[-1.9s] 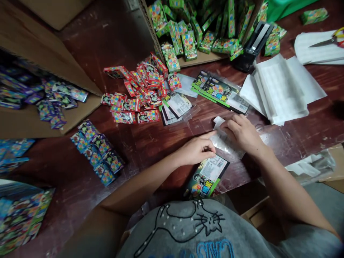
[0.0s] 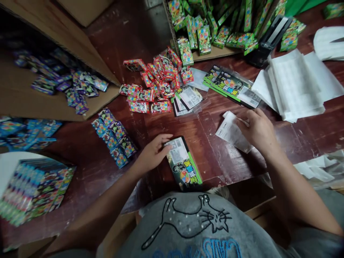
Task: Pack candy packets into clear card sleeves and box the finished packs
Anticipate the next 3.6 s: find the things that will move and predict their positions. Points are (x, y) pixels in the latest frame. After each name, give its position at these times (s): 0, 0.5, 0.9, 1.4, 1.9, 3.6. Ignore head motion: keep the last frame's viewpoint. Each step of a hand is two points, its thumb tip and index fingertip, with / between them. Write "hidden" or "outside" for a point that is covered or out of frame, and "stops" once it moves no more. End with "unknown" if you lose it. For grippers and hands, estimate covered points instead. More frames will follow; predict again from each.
clear sleeve with green-black card: (183, 163) (172, 145) (178, 172) (155, 182) (134, 191) (3, 227)
clear sleeve with green-black card: (234, 87) (234, 87) (234, 87) (234, 87) (234, 87) (229, 77)
left hand: (151, 143)/(152, 133) (169, 150)/(175, 136) (163, 160)/(153, 148) (136, 164)/(138, 160) (121, 177)/(124, 172) (54, 181)/(60, 177)
right hand: (213, 118)/(214, 115) (216, 150)/(225, 133) (174, 156)/(182, 132) (150, 164)/(157, 134) (133, 172)/(133, 141) (183, 96)/(197, 76)

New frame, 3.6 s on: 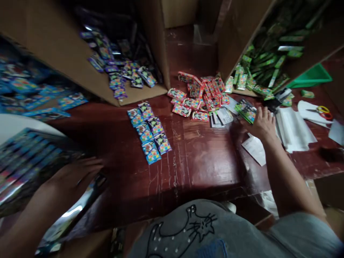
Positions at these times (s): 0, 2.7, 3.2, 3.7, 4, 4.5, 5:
clear sleeve with green-black card: (250, 115) (142, 189) (151, 181) (150, 171) (151, 170) (134, 184) (152, 174)
blue candy packet: (151, 153) (151, 153) (151, 153) (151, 153) (151, 153) (156, 142) (173, 162)
purple candy packet: (163, 144) (163, 144) (163, 144) (163, 144) (163, 144) (170, 152) (180, 160)
red candy packet: (182, 110) (180, 107) (179, 134) stops
green candy packet: hidden (240, 78) (237, 76) (221, 105) (193, 136) (196, 132) (196, 132)
right hand: (217, 118)/(229, 108) (158, 110)/(153, 110) (203, 79)/(209, 77) (200, 127)/(191, 119) (171, 161)/(162, 142) (147, 162)/(132, 156) (160, 182)/(145, 168)

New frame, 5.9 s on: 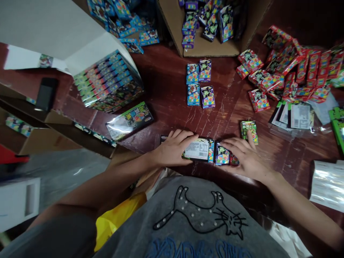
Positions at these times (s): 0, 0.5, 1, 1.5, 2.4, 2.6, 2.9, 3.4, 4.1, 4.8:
clear sleeve with green-black card: (187, 148) (192, 148) (195, 150) (199, 151) (204, 149) (216, 147) (244, 179) (248, 191) (259, 209) (261, 195)
white sticker sheet: (328, 185) (328, 185) (328, 185) (328, 185) (328, 185) (328, 185) (328, 185) (328, 185) (328, 185) (330, 204)
green candy packet: (249, 132) (249, 132) (249, 132) (249, 132) (231, 154) hidden hidden hidden hidden hidden
left hand: (168, 156)/(176, 133) (175, 157)/(182, 134) (178, 157)/(188, 135) (181, 157)/(192, 135) (186, 155)/(197, 135) (202, 154)/(203, 125) (230, 155)/(233, 134) (241, 154)/(237, 152) (268, 181)/(263, 177) (289, 178)/(330, 163)
right hand: (201, 163)/(198, 139) (192, 163)/(189, 139) (218, 165)/(213, 141) (202, 165)/(201, 144) (209, 159)/(206, 137) (215, 157)/(224, 130) (242, 160)/(243, 146) (257, 171)/(255, 163) (279, 186)/(265, 183) (324, 195)/(321, 195)

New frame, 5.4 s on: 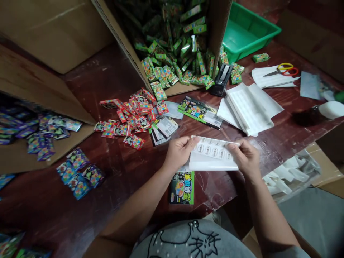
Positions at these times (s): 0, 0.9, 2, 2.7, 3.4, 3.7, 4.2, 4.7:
clear sleeve with green-black card: (183, 185) (183, 185) (175, 206) (145, 182) (137, 210) (131, 211) (116, 228) (100, 247)
white sticker sheet: (213, 153) (220, 157) (203, 144) stops
left hand: (178, 134)/(175, 144) (187, 141)/(186, 144) (147, 192)/(151, 187) (101, 198)/(91, 187) (113, 216)/(107, 195) (96, 209)/(99, 205) (88, 215)/(92, 213) (78, 239)/(83, 232)
right hand: (205, 141)/(208, 147) (217, 143)/(209, 140) (148, 195)/(136, 173) unknown

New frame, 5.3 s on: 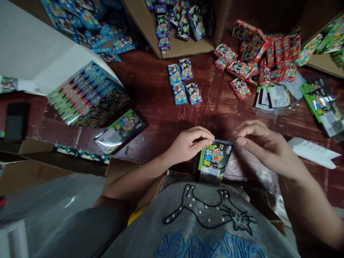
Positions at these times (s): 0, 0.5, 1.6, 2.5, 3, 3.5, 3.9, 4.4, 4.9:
clear sleeve with green-black card: (215, 161) (197, 156) (115, 131) stops
clear sleeve with green-black card: hidden hidden (252, 132) (209, 154) (188, 131) (180, 124) (179, 130) (175, 133) (169, 137)
red candy packet: (240, 88) (240, 88) (240, 88) (240, 88) (240, 88) (240, 88) (240, 88) (230, 97) (229, 94)
green candy packet: hidden hidden hidden hidden hidden hidden hidden (330, 44) outside
left hand: (189, 140)/(191, 140) (176, 142)/(180, 138) (209, 136)/(206, 125) (196, 157)/(198, 153) (161, 132)/(164, 125) (155, 124)/(146, 114) (145, 123)/(143, 119) unknown
right hand: (210, 142)/(208, 138) (188, 141)/(184, 136) (205, 158)/(205, 144) (203, 151)/(202, 149) (171, 124)/(173, 126) (159, 120)/(167, 126) (162, 136)/(166, 137) (198, 101)/(195, 79) (259, 65)/(273, 40)

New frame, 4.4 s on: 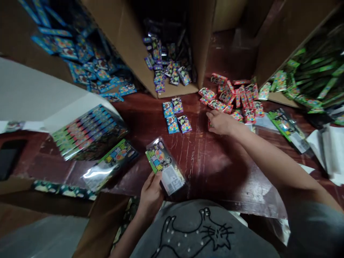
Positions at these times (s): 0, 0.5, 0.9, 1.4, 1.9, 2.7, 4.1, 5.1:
clear sleeve with green-black card: (167, 159) (163, 163) (159, 167) (159, 167) (159, 167) (164, 166) (182, 169) (186, 166)
blue candy packet: (173, 125) (173, 125) hidden hidden hidden (194, 152) hidden hidden
purple candy packet: (184, 124) (184, 124) (186, 123) (196, 130) (208, 152) hidden (206, 167) hidden
red candy packet: (212, 123) (208, 123) (208, 123) (208, 123) (219, 150) hidden (216, 170) (212, 165)
green candy packet: (264, 91) (274, 91) (256, 108) (237, 128) (229, 147) (225, 150) hidden (225, 166)
right hand: (186, 128)/(182, 111) (226, 101)/(232, 86) (239, 94)/(238, 92) (213, 136)/(214, 144) (202, 155)/(200, 131) (175, 166)/(169, 147) (193, 179)/(186, 156) (199, 173)/(192, 154)

